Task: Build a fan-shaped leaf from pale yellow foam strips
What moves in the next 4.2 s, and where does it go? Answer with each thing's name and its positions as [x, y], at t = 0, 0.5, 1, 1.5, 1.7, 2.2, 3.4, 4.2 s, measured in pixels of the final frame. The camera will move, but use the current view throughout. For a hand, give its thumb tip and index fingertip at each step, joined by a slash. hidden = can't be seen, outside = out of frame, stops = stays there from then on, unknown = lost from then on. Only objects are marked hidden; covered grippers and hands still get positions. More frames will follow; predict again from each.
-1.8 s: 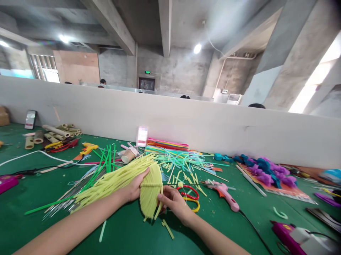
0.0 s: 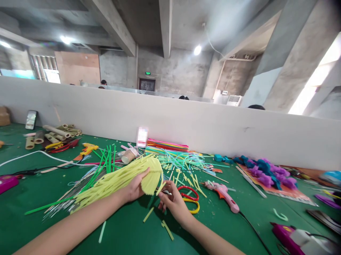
left hand: [152, 169]/[159, 172] [151, 170]/[158, 172] [150, 169]/[158, 172] [152, 169]/[159, 174] [152, 169]/[159, 174] [151, 169]/[160, 175] [157, 184]/[160, 180] [156, 179]/[157, 173]
right hand: [159, 193]/[161, 187] [162, 189]/[162, 194] [158, 194]/[156, 202] [156, 196]/[155, 203] [156, 196]/[155, 204] [156, 196]/[154, 206] [160, 192]/[157, 196] [217, 177]/[217, 177]

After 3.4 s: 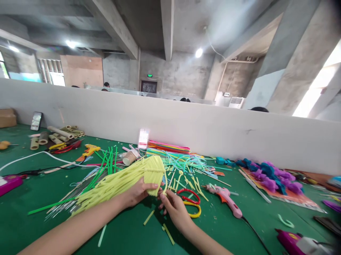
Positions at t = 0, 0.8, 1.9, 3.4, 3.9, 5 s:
pink hot glue gun: [224, 196] [224, 196] [228, 183] [197, 187] stops
left hand: [158, 187]/[161, 182] [157, 181]/[158, 176] [156, 180]/[157, 180] [159, 188]/[161, 182] stops
right hand: [161, 195]/[158, 200] [219, 181]/[219, 180] [225, 186]/[237, 193] [197, 195]/[199, 193] stops

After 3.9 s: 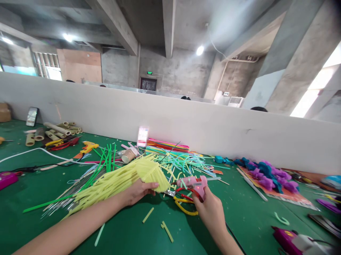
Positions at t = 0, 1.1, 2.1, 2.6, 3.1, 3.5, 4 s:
pink hot glue gun: [196, 185] [197, 185] [216, 177] [224, 190] [228, 195] stops
right hand: [196, 193]/[197, 191] [196, 192]/[198, 192] [208, 183]/[215, 186] [211, 184]/[217, 182] [176, 195]/[174, 192] [175, 198]/[176, 204] [173, 200]/[174, 205]

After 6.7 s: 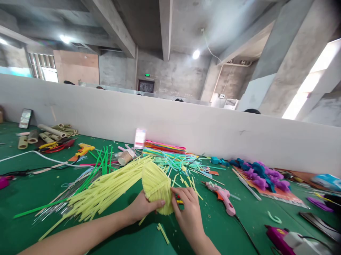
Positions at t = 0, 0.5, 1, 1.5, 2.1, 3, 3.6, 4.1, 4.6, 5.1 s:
pale yellow fan-shaped leaf: [157, 187] [156, 186] [155, 184] [154, 182] [154, 182] [152, 178] [154, 177] [151, 173] [156, 175] [159, 174]
left hand: [166, 202]/[165, 196] [165, 199]/[165, 192] [164, 196]/[164, 190] [162, 192]/[162, 188] [161, 194]/[164, 186] [159, 184]/[160, 177] [165, 193]/[166, 186] [164, 191]/[163, 184] [166, 194]/[165, 186] [166, 182]/[164, 179]
right hand: [175, 196]/[171, 191] [174, 197]/[171, 189] [174, 198]/[171, 189] [175, 194]/[171, 189] [174, 193]/[174, 189] [166, 200]/[165, 198] [165, 202]/[164, 206] [165, 203]/[163, 207] [169, 193]/[168, 190] [166, 198]/[166, 200]

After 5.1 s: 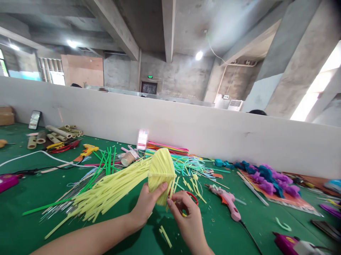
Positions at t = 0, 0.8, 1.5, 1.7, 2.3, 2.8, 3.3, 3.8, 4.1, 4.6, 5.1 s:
pale yellow fan-shaped leaf: [161, 176] [164, 176] [159, 174] [147, 208] [146, 203] [156, 195] [149, 192] [160, 200] [163, 202] [133, 213] [135, 239]
left hand: [168, 184]/[167, 181] [167, 184]/[170, 182] [150, 180]/[153, 171] [144, 186]/[150, 184] [157, 234]/[169, 209] [139, 192]/[145, 183] [141, 184]/[147, 176] [152, 215]/[163, 209] [152, 208]/[157, 202] [151, 186]/[146, 197] [146, 209]/[153, 202]
right hand: [169, 200]/[169, 203] [166, 200]/[167, 212] [175, 200]/[173, 201] [173, 216]/[167, 213] [172, 206]/[171, 209] [178, 196]/[178, 196] [166, 185]/[164, 182] [186, 186]/[187, 180] [180, 184]/[180, 185] [163, 215]/[159, 205] [167, 205]/[165, 200]

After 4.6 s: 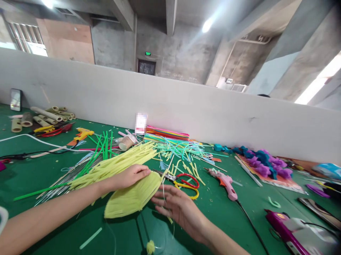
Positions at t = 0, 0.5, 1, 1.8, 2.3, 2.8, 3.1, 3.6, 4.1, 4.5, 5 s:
pale yellow fan-shaped leaf: [134, 196] [136, 219] [136, 222] [136, 223] [136, 224] [136, 224] [136, 224] [135, 226] [137, 219] [135, 219] [134, 221]
left hand: [152, 171]/[146, 180] [147, 192]/[154, 185] [151, 225]/[161, 196] [149, 227]/[162, 200] [150, 227]/[161, 200] [151, 227]/[159, 199] [151, 228]/[159, 200] [152, 229]/[160, 201] [148, 196]/[148, 179] [156, 200]/[155, 186] [156, 202]/[154, 188]
right hand: [165, 198]/[160, 189] [168, 189]/[166, 183] [158, 181]/[158, 186] [157, 179]/[159, 185] [159, 180]/[159, 187] [159, 184]/[156, 190] [158, 187]/[155, 192] [159, 201]/[152, 199] [160, 194]/[160, 192] [155, 203]/[158, 204] [153, 207]/[155, 208]

